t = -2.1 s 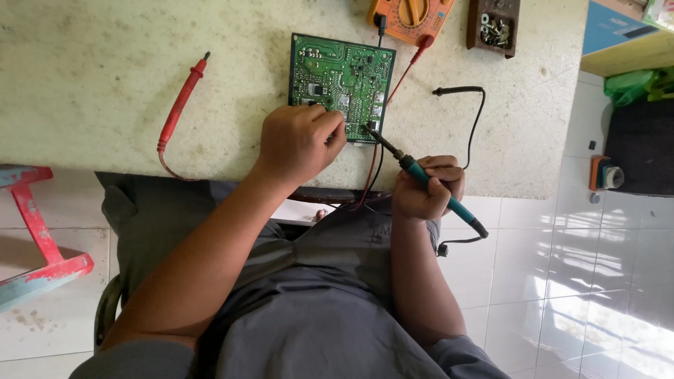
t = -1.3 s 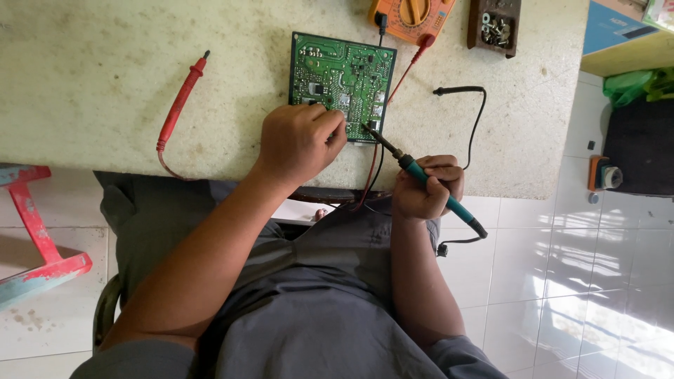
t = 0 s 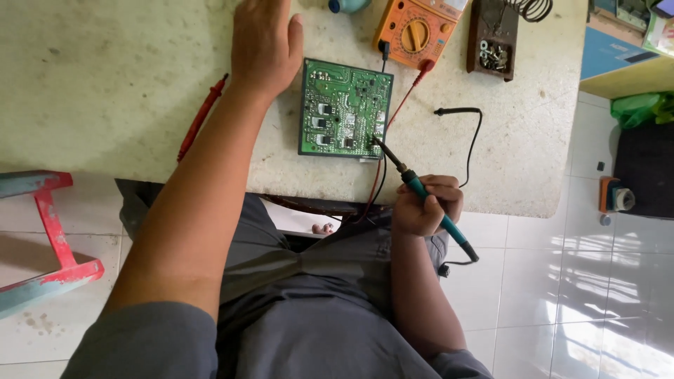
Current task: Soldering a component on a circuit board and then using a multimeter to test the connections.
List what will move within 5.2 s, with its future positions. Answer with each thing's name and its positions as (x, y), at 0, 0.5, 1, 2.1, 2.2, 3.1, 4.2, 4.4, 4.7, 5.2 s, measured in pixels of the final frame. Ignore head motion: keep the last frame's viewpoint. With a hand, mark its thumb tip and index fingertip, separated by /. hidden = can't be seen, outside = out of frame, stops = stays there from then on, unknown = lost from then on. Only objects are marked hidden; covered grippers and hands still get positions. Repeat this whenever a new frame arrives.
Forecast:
teal soldering iron: (425, 196) (599, 124) (556, 41) (535, 7) stops
red multimeter probe: (202, 116) (202, 116) (202, 116) (202, 116) (202, 116) (189, 102) (321, 106) (315, 102) (314, 101) (305, 102)
black multimeter probe: (456, 111) (456, 111) (456, 111) (456, 111) (456, 111) (448, 95) (406, 134) (397, 136) (393, 129) (389, 127)
left hand: (297, 16)/outside (277, 14)/(279, 7) (279, 16)/(279, 3) (281, 14)/(279, 2) (276, 15)/outside (188, 105)/(182, 104) (340, 105)/(333, 99) (338, 101)/(334, 98) (335, 101)/(330, 92) (327, 104)/(314, 100)
right hand: (433, 196)/(427, 194) (605, 118)/(607, 125) (558, 36)/(566, 39) (502, 26)/(531, 48) (486, 35)/(522, 47) (431, 91)/(445, 86) (394, 129)/(403, 131) (386, 132)/(392, 134) (388, 129)/(393, 132) (382, 126)/(386, 131)

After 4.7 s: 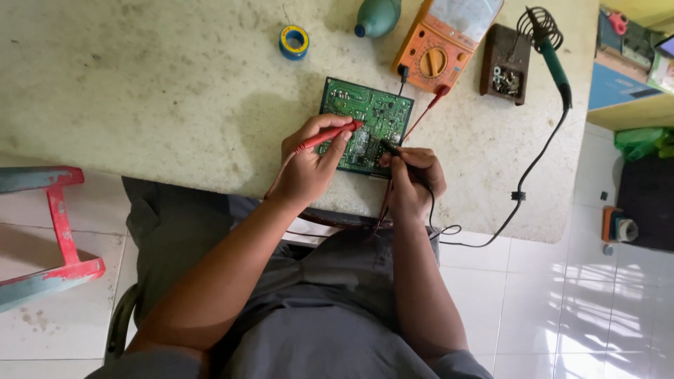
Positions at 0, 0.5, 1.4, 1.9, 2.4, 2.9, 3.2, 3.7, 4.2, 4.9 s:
red multimeter probe: (329, 135) (320, 135) (317, 136) (316, 137) (317, 137) (318, 137) (317, 137) (306, 134) stops
left hand: (347, 131)/(343, 122) (340, 132)/(327, 128) (335, 131)/(322, 129) (336, 131)/(320, 129) (336, 131)/(322, 129) (336, 133)/(322, 130) (336, 131)/(322, 129) (328, 129)/(308, 127) stops
right hand: (397, 156)/(402, 160) (392, 154)/(395, 159) (392, 154)/(396, 157) (392, 154)/(396, 156) (406, 164)/(411, 169) (405, 158)/(407, 165) stops

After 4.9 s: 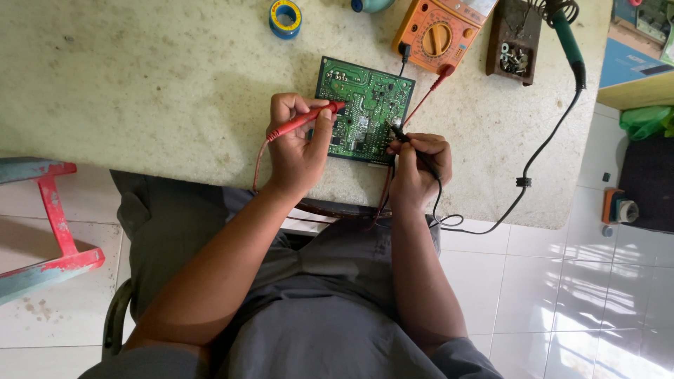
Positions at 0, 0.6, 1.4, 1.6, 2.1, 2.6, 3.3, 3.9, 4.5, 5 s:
black multimeter probe: (411, 146) (401, 138) (392, 138) (392, 138) (392, 138) (391, 137) (394, 134) (393, 133) (394, 124) (394, 126)
right hand: (407, 143)/(410, 150) (399, 142)/(406, 147) (386, 139)/(395, 143) (386, 139)/(395, 142) (387, 138)/(395, 143) (386, 138)/(395, 142) (390, 136)/(398, 140) (388, 134)/(397, 138) (396, 126)/(404, 128) (396, 129)/(402, 132)

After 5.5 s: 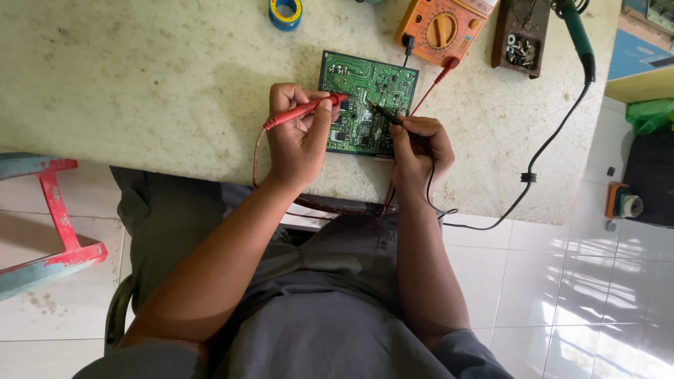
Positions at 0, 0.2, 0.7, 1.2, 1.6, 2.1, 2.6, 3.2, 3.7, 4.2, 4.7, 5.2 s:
black multimeter probe: (397, 122) (397, 122) (406, 130) (405, 132) (404, 132) (405, 131) (405, 131) (406, 131) (405, 130) (405, 131) (405, 142) (405, 142)
left hand: (327, 104)/(307, 104) (327, 103)/(308, 103) (327, 103)/(307, 104) (328, 103)/(309, 104) (328, 104)/(309, 104) (328, 103)/(309, 104) (328, 105)/(309, 104) (338, 109)/(319, 106) stops
right hand: (398, 124)/(405, 129) (399, 124)/(405, 129) (402, 128)/(409, 137) (405, 134)/(411, 142) (404, 133)/(410, 141) (406, 133)/(412, 140) (404, 131)/(410, 139) (405, 131)/(411, 139) (405, 131)/(410, 139) (405, 131)/(411, 139) (405, 143)/(412, 152) (407, 142)/(413, 149)

